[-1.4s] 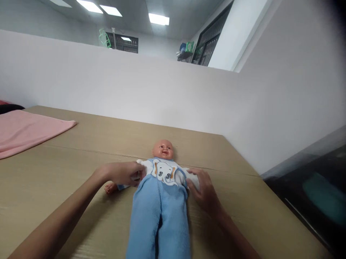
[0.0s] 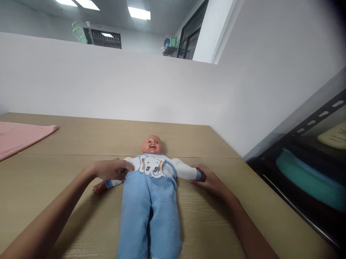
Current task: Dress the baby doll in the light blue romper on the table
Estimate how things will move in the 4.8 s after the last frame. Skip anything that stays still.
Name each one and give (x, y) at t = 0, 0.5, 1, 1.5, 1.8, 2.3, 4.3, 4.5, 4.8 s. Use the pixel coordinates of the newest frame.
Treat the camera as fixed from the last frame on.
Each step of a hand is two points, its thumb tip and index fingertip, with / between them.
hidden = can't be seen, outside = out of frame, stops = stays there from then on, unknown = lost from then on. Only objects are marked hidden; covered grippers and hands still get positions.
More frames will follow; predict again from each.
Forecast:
left hand: (122, 179)/(126, 178) (123, 170)/(130, 172) (170, 167)/(170, 161) (177, 171)/(177, 168) (178, 173)/(177, 169) (178, 164)/(172, 162) (162, 157)/(164, 156) (161, 158)/(163, 156) (158, 160)/(163, 157)
right hand: (191, 180)/(190, 170) (191, 179)/(190, 171) (194, 173)/(197, 161) (172, 165)/(175, 154) (173, 173)/(169, 163) (174, 169)/(169, 169) unknown

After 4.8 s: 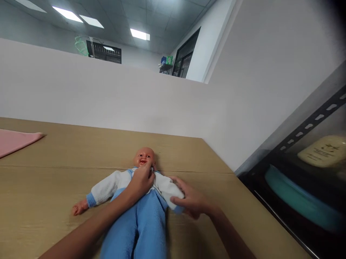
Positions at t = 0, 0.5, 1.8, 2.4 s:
baby doll in light blue romper: (141, 199) (139, 201) (139, 209) (138, 207)
left hand: (150, 173)/(155, 170) (151, 173)/(155, 171) (127, 201)/(133, 193) (158, 195)/(161, 182)
right hand: (172, 200)/(166, 178) (183, 191)/(182, 182) (166, 190)/(166, 189) (182, 191)/(185, 180)

